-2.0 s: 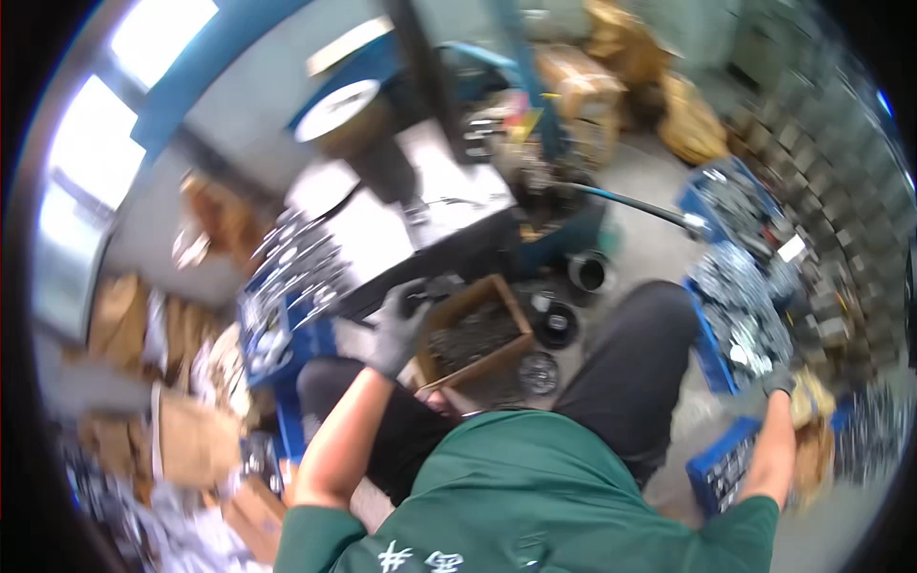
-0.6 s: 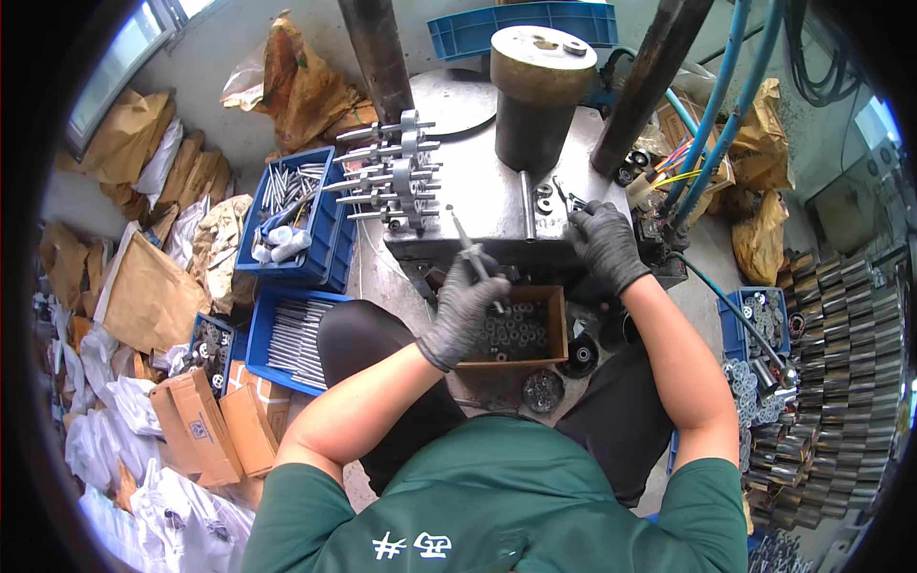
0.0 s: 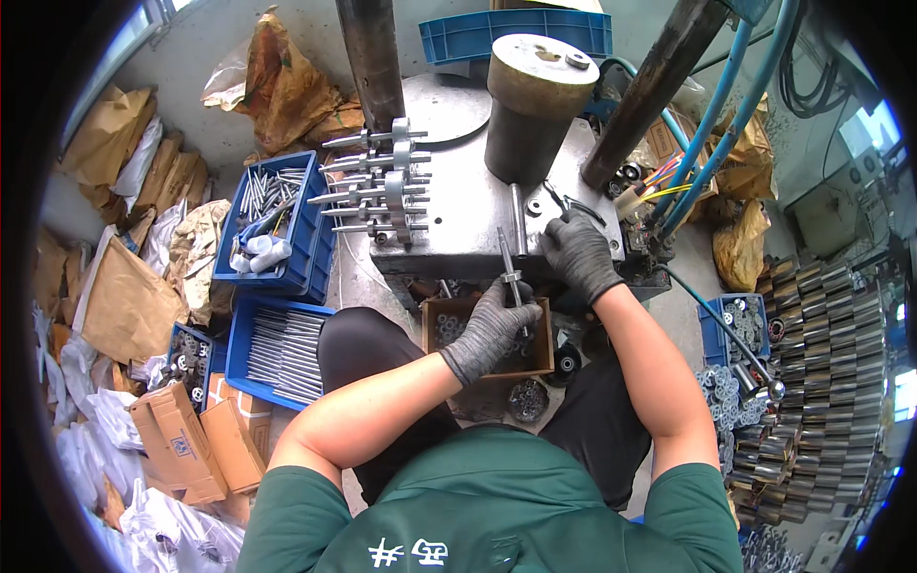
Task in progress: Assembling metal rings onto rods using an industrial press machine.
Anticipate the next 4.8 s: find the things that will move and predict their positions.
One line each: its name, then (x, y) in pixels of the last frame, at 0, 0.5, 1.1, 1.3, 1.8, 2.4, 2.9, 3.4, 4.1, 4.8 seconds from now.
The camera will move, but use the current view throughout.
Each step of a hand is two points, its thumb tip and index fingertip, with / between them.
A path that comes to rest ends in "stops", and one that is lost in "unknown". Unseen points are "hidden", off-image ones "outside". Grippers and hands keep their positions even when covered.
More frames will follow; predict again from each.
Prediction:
metal rod with rotor disc: (510, 275) (524, 264) (544, 258) (543, 256) (534, 63) (560, 18) (569, 20) stops
small metal ring: (545, 236) (586, 168) (573, 61) hidden hidden hidden hidden hidden hidden hidden
blue press lever with ball knob: (719, 322) (719, 322) (723, 325) (724, 326) (728, 328) (722, 323) (709, 340) (703, 342) (757, 282) (707, 341)
left hand: (537, 309)/(528, 288) (548, 302)/(543, 277) (563, 296)/(561, 270) (558, 295)/(557, 265) (566, 103)/(548, 86) (577, 38)/(562, 12) (588, 39)/(574, 13) (597, 40)/(580, 13) (589, 38)/(576, 26) (589, 40)/(575, 28)
right hand: (547, 241)/(554, 235) (592, 158)/(596, 149) (576, 62)/(582, 53) (609, 98)/(613, 88) (736, 368)/(747, 340) (721, 374)/(728, 340) (711, 407)/(711, 395) (704, 414)/(707, 408) (810, 241)/(824, 222) (708, 416)/(707, 407)

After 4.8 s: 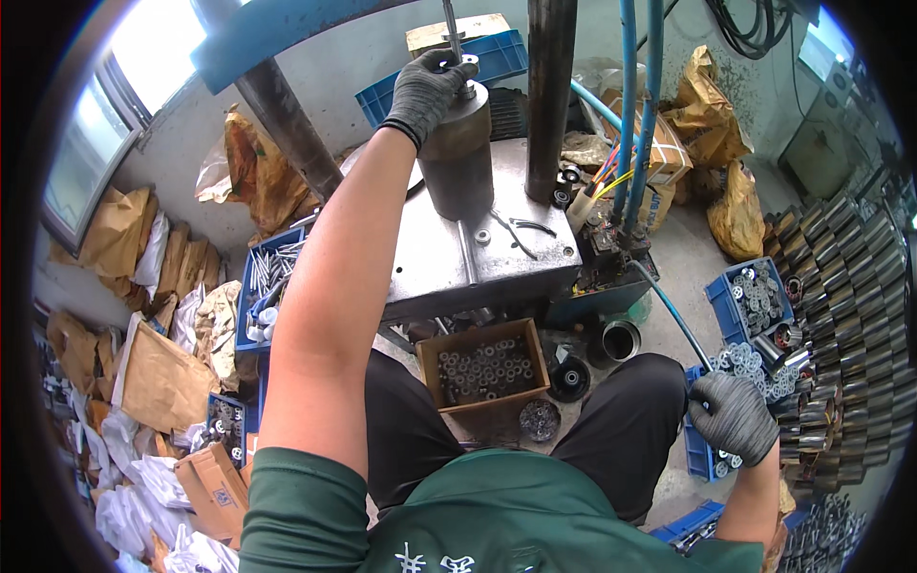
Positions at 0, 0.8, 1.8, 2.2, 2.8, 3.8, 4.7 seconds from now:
metal rod with rotor disc: (458, 56) (457, 59) (478, 142) (507, 326) (621, 386) (723, 561) hidden
blue press lever with ball knob: (681, 324) (688, 311) (713, 252) (697, 300) stops
left hand: (476, 68)/(465, 60) (478, 69)/(464, 63) (497, 161)/(487, 138) (513, 363)/(517, 325) (499, 321)/(504, 293) (477, 346)/(498, 326) (344, 274)/(349, 274)
right hand: (696, 404)/(695, 395) (718, 366)/(713, 344) (741, 163)/(749, 155) (675, 328)/(660, 333) (633, 362)/(636, 349) (726, 552)/(727, 558) (735, 374)/(740, 363)

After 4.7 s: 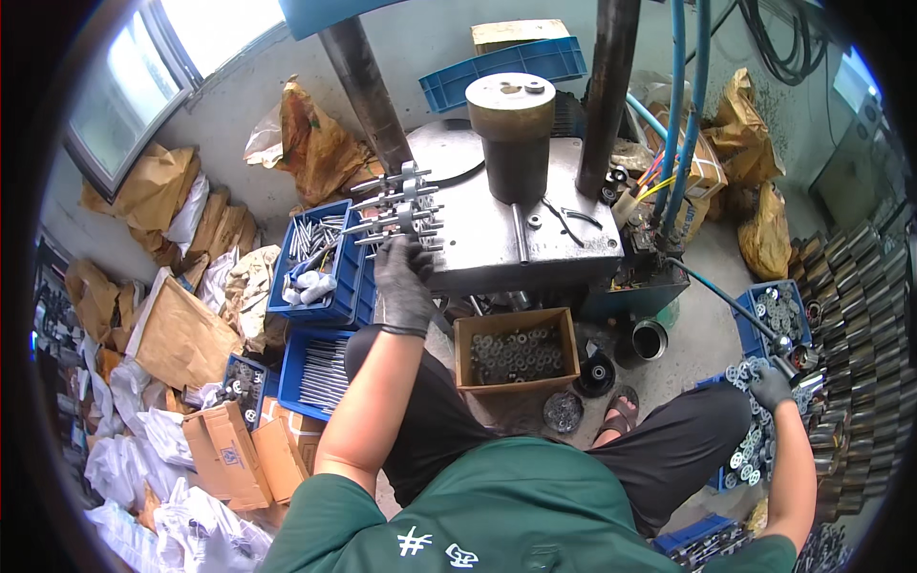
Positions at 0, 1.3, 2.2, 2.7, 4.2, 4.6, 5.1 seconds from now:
metal rod with rotor disc: (400, 239) (497, 224) (505, 224) (502, 222) (516, 57) (520, 54) (524, 56)
small metal ring: (534, 221) (536, 221) (560, 82) (537, 87) hidden hidden hidden
left hand: (401, 238)/(405, 239) (506, 230)/(497, 213) (507, 232)/(498, 223) (511, 246)/(497, 224) (527, 66)/(517, 43) (537, 66)/(522, 41) (539, 68)/(528, 45)
right hand: (753, 383)/(758, 373) (547, 234)/(545, 219) (560, 84)/(569, 80) (538, 85)/(547, 80) (592, 344)/(572, 324) (629, 340)/(639, 334) (725, 356)/(727, 344)

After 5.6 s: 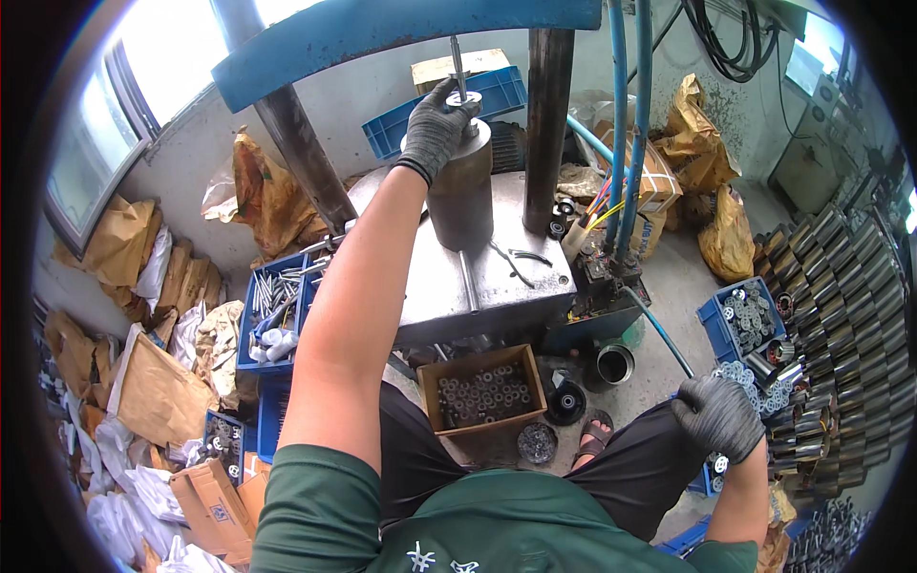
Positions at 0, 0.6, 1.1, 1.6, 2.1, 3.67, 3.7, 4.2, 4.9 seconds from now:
metal rod with rotor disc: (463, 95) (462, 95) (462, 96) (462, 96) (462, 94) (462, 96) (462, 95) (462, 98) (513, 331)
blue press lever with ball knob: (668, 341) (669, 340) (672, 334) (689, 258) (669, 345) (673, 333) (673, 331) (691, 243) (689, 322)
left hand: (483, 104)/(466, 82) (485, 105)/(465, 82) (481, 104)/(468, 95) (479, 103)/(470, 98) (480, 103)/(468, 100) (481, 104)/(469, 96) (482, 104)/(469, 96) (480, 106)/(470, 93) (534, 370)/(534, 328)
right hand: (679, 403)/(687, 402) (686, 402)/(683, 388) (692, 399)/(687, 381) (721, 175)/(726, 154) (681, 415)/(687, 412) (697, 390)/(693, 374) (698, 385)/(694, 368) (708, 153)/(709, 146) (760, 299)/(751, 278)

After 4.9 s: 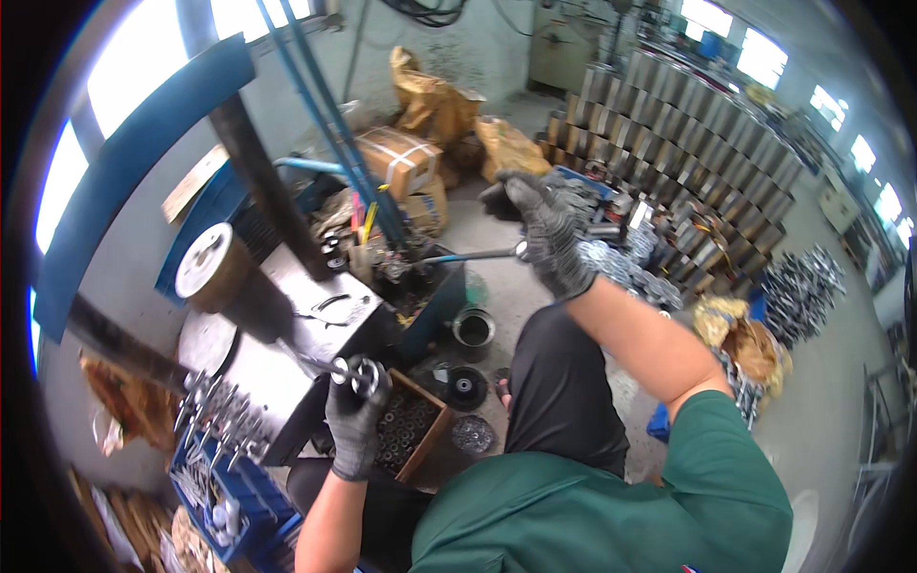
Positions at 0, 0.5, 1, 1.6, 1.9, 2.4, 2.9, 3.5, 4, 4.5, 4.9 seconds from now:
metal rod with rotor disc: (344, 374) (415, 393) (545, 321) (734, 390) hidden hidden hidden hidden hidden hidden hidden
left hand: (383, 390)/(358, 359) (409, 408)/(407, 385) (379, 403)/(378, 389) (377, 451)/(380, 443) (382, 455)/(381, 451) (379, 461)/(381, 449) (359, 421)/(355, 404) (290, 380)/(283, 371) (291, 369)/(283, 366) stops
right hand: (516, 189)/(499, 179) (415, 375)/(405, 389) (550, 360)/(534, 328) (732, 380)/(734, 379) (762, 380)/(767, 372) (737, 387)/(739, 378) (745, 356)/(749, 347) (454, 344)/(440, 342) (405, 434)/(404, 429) (386, 463)/(368, 453) (404, 456)/(396, 448)

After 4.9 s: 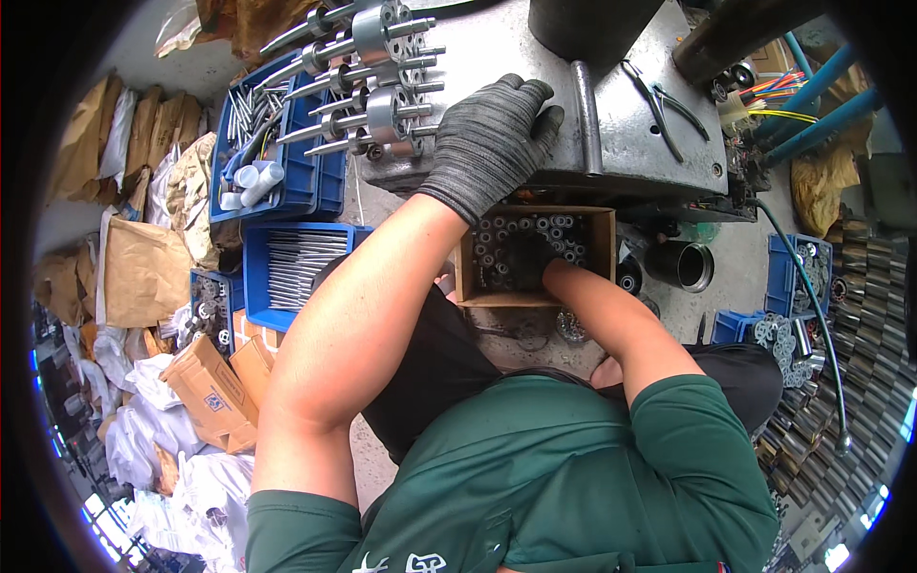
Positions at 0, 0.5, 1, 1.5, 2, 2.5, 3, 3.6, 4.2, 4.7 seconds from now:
right hand: (506, 266)/(505, 249) (534, 275)/(531, 267) (532, 266)/(528, 257) (498, 263)/(496, 252) (508, 278)/(497, 270) (502, 282)/(501, 271) (476, 265)/(480, 253) (494, 286)/(493, 272) (488, 284)/(491, 276) (481, 283)/(483, 271)

